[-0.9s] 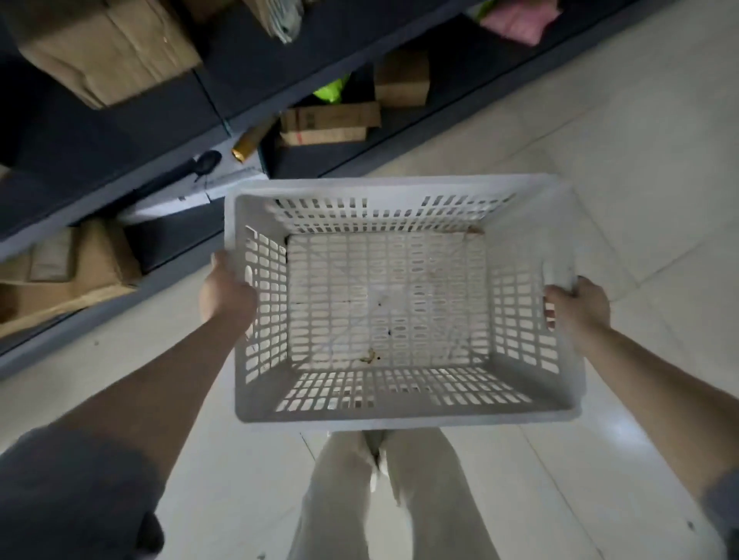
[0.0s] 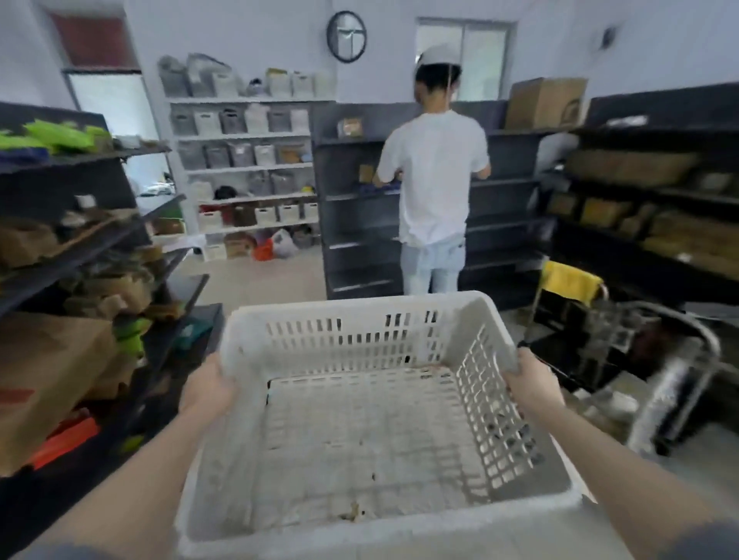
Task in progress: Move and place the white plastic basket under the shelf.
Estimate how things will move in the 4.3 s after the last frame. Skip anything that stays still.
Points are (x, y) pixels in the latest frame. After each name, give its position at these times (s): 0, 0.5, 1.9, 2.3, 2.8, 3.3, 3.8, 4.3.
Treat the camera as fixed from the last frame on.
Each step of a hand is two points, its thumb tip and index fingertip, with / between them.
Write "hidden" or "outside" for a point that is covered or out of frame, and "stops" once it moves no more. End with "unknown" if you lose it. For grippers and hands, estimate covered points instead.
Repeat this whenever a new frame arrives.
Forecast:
white plastic basket: (367, 421) outside hidden outside outside outside outside outside
left hand: (231, 376)/(225, 370) (618, 384)/(617, 371) outside outside outside outside outside outside
right hand: (508, 371)/(515, 369) outside unknown

